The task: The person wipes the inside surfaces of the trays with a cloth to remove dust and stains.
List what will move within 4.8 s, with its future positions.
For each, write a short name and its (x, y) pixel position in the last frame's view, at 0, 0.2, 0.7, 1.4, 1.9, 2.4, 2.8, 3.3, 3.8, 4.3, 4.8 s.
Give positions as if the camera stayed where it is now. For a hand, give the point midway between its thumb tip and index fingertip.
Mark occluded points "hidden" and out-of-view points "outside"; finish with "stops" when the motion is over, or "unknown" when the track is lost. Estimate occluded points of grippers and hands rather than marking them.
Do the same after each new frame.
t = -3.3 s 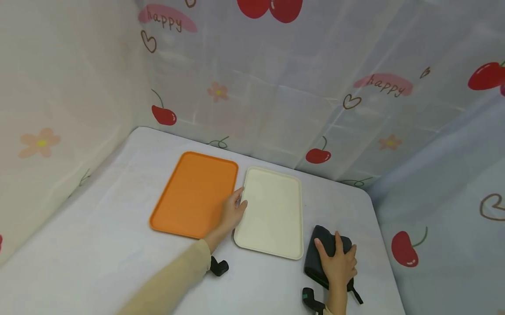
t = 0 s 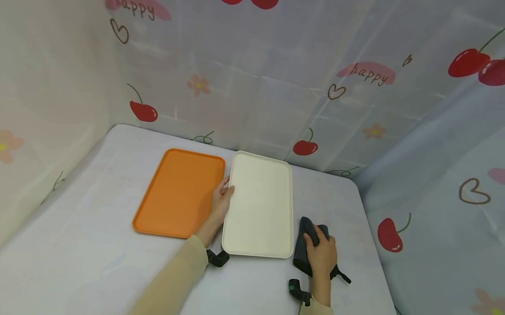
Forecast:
cream rectangular tray: (259, 204) (256, 204) (248, 203) (248, 202) (250, 203) (251, 203) (251, 202) (254, 205) stops
dark gray cloth: (314, 248) (313, 247) (319, 235) (302, 187) (295, 185) (291, 183) (282, 180) (263, 177) (246, 176) (246, 176) (251, 177)
left hand: (234, 181) (228, 181) (219, 175) (220, 175) (223, 176) (223, 176) (223, 176) (225, 177) (228, 179) (227, 177) (224, 176)
right hand: (313, 230) (313, 230) (329, 217) (307, 166) (301, 163) (297, 162) (286, 160) (266, 156) (245, 155) (244, 155) (250, 157)

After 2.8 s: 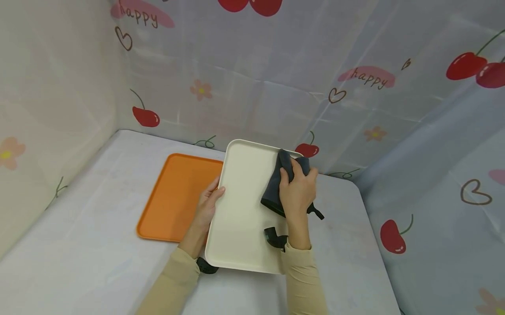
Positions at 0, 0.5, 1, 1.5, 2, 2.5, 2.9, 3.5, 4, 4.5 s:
dark gray cloth: (285, 183) (266, 180) (249, 179) (250, 179) (254, 181) (276, 184) (290, 188) (290, 189) (280, 189) (262, 189)
right hand: (289, 163) (269, 159) (248, 159) (247, 159) (253, 160) (279, 163) (293, 167) (295, 169) (285, 168) (264, 167)

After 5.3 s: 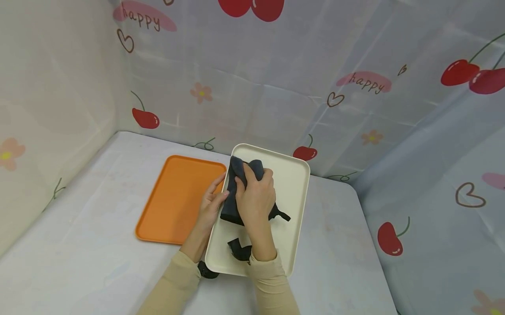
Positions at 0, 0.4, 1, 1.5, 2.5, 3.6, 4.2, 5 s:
dark gray cloth: (245, 192) (247, 192) (263, 194) (287, 200) (286, 201) (248, 199) (241, 199) (250, 202)
right hand: (243, 170) (246, 172) (264, 173) (290, 179) (290, 180) (246, 178) (238, 179) (247, 180)

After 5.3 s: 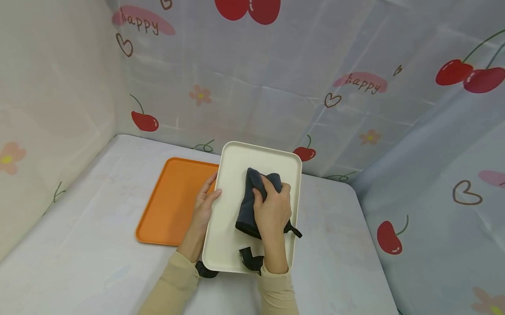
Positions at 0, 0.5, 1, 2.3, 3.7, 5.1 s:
dark gray cloth: (260, 205) (284, 208) (283, 210) (241, 208) (254, 212) (281, 219)
right hand: (260, 182) (287, 188) (287, 188) (239, 187) (251, 190) (286, 196)

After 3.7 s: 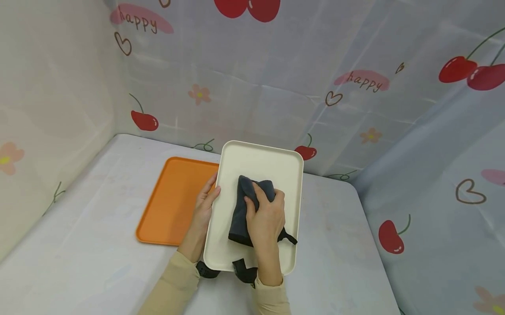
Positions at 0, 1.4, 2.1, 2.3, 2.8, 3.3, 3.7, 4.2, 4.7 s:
dark gray cloth: (254, 212) (281, 219) (257, 217) (245, 216) (233, 217) (235, 217) (242, 218) (260, 219) (281, 222)
right hand: (251, 190) (286, 196) (259, 195) (246, 194) (230, 196) (230, 196) (239, 195) (261, 196) (282, 199)

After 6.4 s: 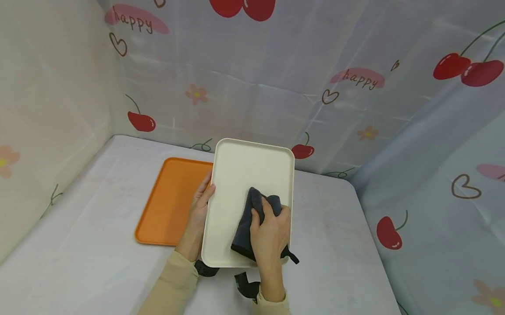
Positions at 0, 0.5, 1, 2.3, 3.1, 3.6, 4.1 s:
dark gray cloth: (258, 226) (237, 228) (229, 231) (264, 232) (278, 235) (276, 236) (267, 237)
right hand: (260, 204) (235, 205) (223, 209) (262, 209) (280, 212) (280, 214) (269, 215)

